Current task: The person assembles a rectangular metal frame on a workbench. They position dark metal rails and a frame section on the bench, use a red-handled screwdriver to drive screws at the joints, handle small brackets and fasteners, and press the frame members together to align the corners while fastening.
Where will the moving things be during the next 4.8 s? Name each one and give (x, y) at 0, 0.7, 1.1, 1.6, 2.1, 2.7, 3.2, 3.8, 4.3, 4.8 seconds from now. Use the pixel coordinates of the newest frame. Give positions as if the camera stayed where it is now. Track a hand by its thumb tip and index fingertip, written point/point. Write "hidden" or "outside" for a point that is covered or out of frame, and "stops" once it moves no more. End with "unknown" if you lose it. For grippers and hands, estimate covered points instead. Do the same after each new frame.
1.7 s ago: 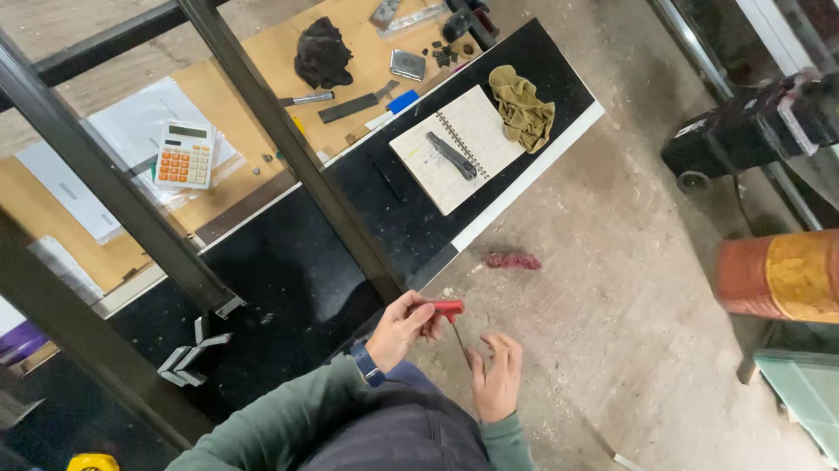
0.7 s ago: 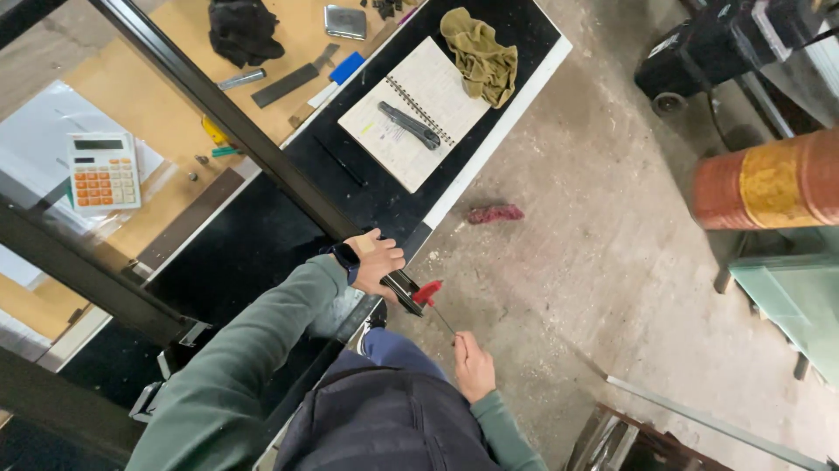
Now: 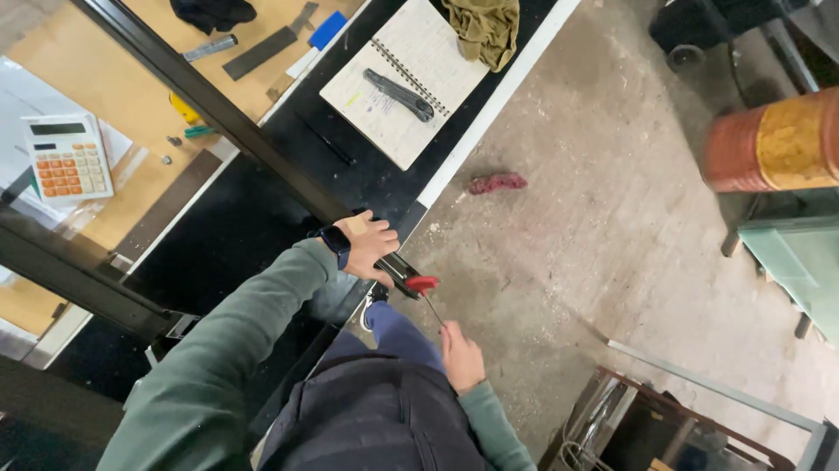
red T-handle hex key: (425, 292) (452, 297) (510, 318) hidden hidden (639, 329) (580, 272) (459, 353) (402, 416) (380, 422)
dark mitred metal rail: (236, 128) (236, 140) (254, 138) (317, 135) (269, 123) (228, 112) (219, 170) stops
silver corner bracket: hidden hidden hidden hidden hidden hidden hidden (191, 354) (310, 409) (341, 423)
left hand: (388, 293)/(383, 253) (387, 302)/(381, 263) (324, 245)/(350, 200) (295, 155)/(326, 115) unknown
right hand: (463, 337)/(463, 328) (465, 344)/(466, 340) (512, 383)/(510, 375) unknown

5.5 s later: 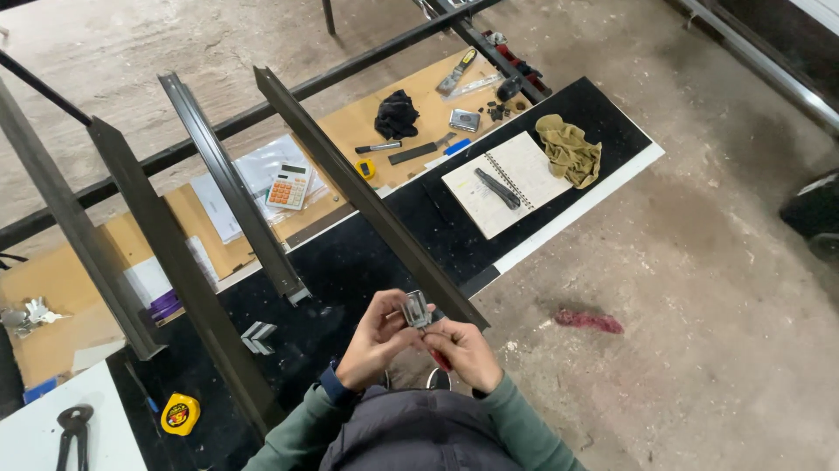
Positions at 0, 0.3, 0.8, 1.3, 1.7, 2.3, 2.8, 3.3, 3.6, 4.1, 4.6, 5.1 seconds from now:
red T-handle hex key: (437, 353) (417, 360) (339, 339) (334, 349) (334, 349) (334, 349) (334, 349) (334, 349) (334, 349) (359, 357) (497, 356) (502, 333)
dark mitred metal rail: (362, 194) (362, 194) (362, 194) (362, 194) (345, 195) (357, 194) (371, 195) (379, 195) (349, 197) (349, 197) (349, 197) (360, 197)
silver corner bracket: (418, 310) (406, 310) (293, 304) (413, 374) (466, 344) (459, 344) (454, 354) hidden hidden hidden hidden hidden
left hand: (412, 332)/(411, 305) (406, 338)/(394, 298) (306, 316)/(277, 303) (414, 375)/(416, 367) (458, 272)/(451, 266) (458, 274)/(446, 275) (468, 275)/(456, 277) (470, 275)/(461, 273) (347, 318)/(357, 296) (342, 374)/(358, 355) (463, 318)/(470, 306) (445, 271)/(433, 273)
right hand: (428, 339)/(419, 343) (404, 335)/(423, 334) (327, 340)/(333, 329) (419, 386)/(412, 371) (477, 350)/(465, 354) (468, 338)/(455, 338) (459, 343)/(449, 339) (475, 354)/(463, 347) (530, 394)/(527, 393) (423, 374)/(416, 366) (496, 347)/(497, 331) (497, 339)/(500, 331)

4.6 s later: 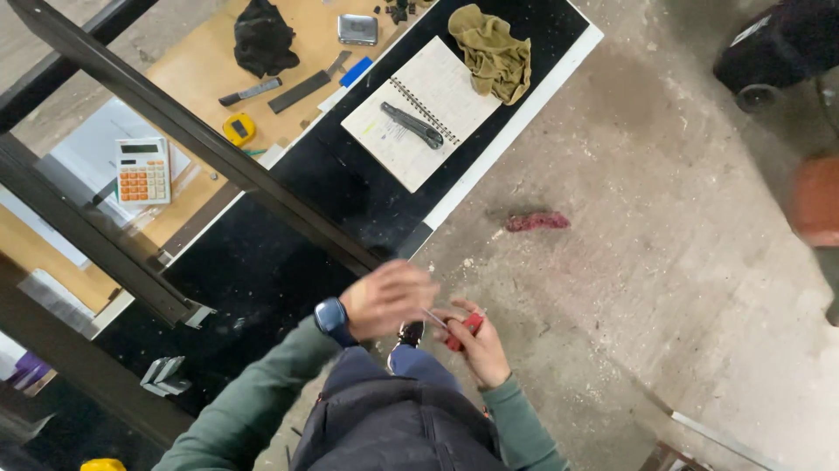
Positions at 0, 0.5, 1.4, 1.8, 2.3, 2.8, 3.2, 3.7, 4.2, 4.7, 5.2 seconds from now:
red T-handle hex key: (456, 330) (461, 298) (445, 285) (458, 274) (558, 267) (484, 267) (496, 270) (498, 255) (332, 279) (302, 292) (295, 314)
dark mitred metal rail: (229, 160) (264, 156) (254, 136) (257, 153) (272, 161) (266, 159) (264, 160) (251, 147) (262, 145) stops
silver corner bracket: (152, 377) (152, 377) (152, 377) (152, 377) (152, 377) (152, 377) (152, 377) (152, 377) (152, 377) (236, 324) (188, 349)
silver corner bracket: (166, 377) (166, 377) (166, 377) (166, 377) (166, 377) (166, 377) (166, 377) (166, 377) (166, 377) (223, 328) (164, 380)
left hand: (412, 312)/(420, 300) (392, 233)/(378, 237) (438, 294)/(438, 276) (416, 242)/(409, 229) (403, 226)/(387, 235) (401, 225)/(386, 234) (399, 227)/(385, 235) (396, 229)/(386, 224) (189, 321)/(171, 313) (250, 319)/(229, 314) (165, 362)/(133, 352)
right hand: (454, 321)/(456, 298) (456, 304)/(459, 294) (471, 300)/(466, 276) (485, 307)/(483, 299) (511, 305)/(504, 297) (496, 309)/(492, 302) (501, 311)/(495, 302) (505, 301)/(498, 296) (374, 275)/(370, 264) (292, 316)/(294, 277) (299, 333)/(293, 305)

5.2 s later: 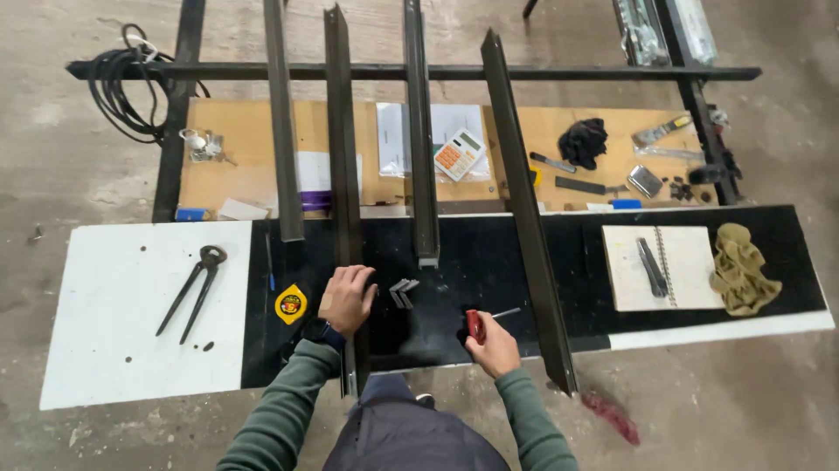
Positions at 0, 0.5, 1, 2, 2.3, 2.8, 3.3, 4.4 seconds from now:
red T-handle hex key: (478, 323) (506, 429) outside (398, 440) (393, 429) (411, 372) (446, 336) (467, 281)
silver corner bracket: (396, 292) (384, 304) (397, 315) (336, 370) (333, 367) (360, 372) (404, 357) (383, 431)
left hand: (374, 289)/(366, 267) (378, 315)/(380, 289) (390, 332)/(391, 319) (327, 372)/(339, 360) (329, 365)/(336, 367) (371, 390)/(378, 374) (412, 377)/(410, 345) (361, 367)/(369, 337)
right hand: (468, 339)/(478, 316) (484, 421)/(497, 426) (481, 468)/(483, 456) (383, 427)/(377, 407) (376, 423)/(372, 404) (389, 396)/(389, 380) (434, 355)/(445, 350) (395, 415)/(380, 414)

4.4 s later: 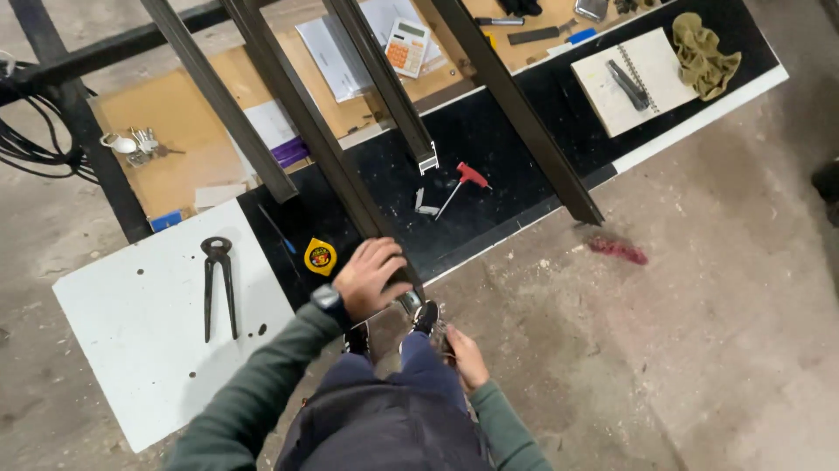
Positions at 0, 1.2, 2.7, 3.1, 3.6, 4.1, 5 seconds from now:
red T-handle hex key: (463, 181) (463, 181) (463, 181) (463, 181) (463, 181) (453, 193) (456, 353)
dark mitred metal rail: (325, 150) (341, 161) (341, 166) (347, 168) (335, 172) (319, 180) (319, 179)
silver corner bracket: (444, 345) (432, 323) (435, 326) (432, 323) (433, 318) hidden hidden
left hand: (409, 294)/(406, 266) (424, 287)/(416, 271) (425, 290)/(417, 272) (425, 290)/(418, 272) (423, 292)/(419, 274) (398, 307)/(398, 288) (414, 310)/(406, 291)
right hand: (450, 329)/(435, 334) (437, 329)/(430, 325) (433, 327)/(435, 323) (430, 328)/(436, 320) (438, 321)/(437, 314) (458, 208)/(466, 184) (449, 363)/(454, 352)

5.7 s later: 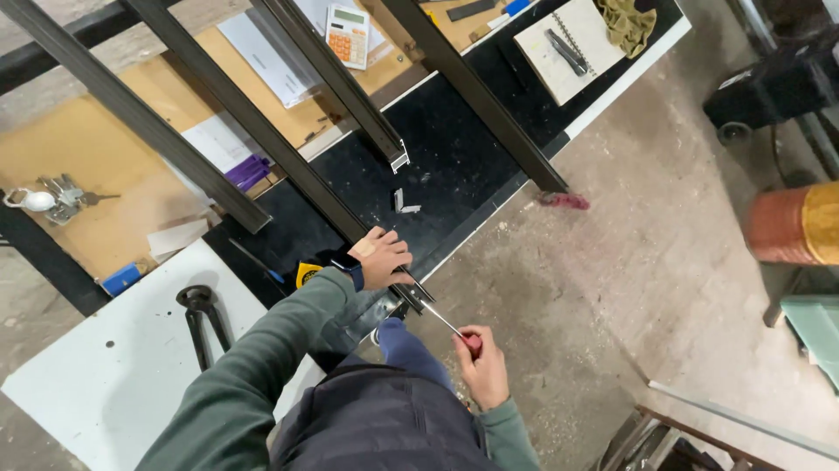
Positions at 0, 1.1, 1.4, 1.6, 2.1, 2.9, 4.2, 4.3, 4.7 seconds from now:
red T-handle hex key: (463, 338) (441, 312) (502, 325) (509, 306) (435, 308) (471, 308) (595, 322) (595, 329) (587, 365)
dark mitred metal rail: (286, 157) (286, 155) (271, 155) (278, 156) (262, 142) (268, 136) outside outside (313, 106)
left hand: (408, 289)/(399, 270) (393, 297)/(404, 269) (391, 296)/(394, 270) stops
right hand: (458, 340)/(464, 330) (472, 347)/(468, 347) (484, 346)/(478, 345) (491, 354)/(488, 350) (472, 355)/(472, 351) (486, 353)/(487, 346) (576, 365)/(564, 360) (576, 369)/(564, 367) (558, 382)/(551, 380)

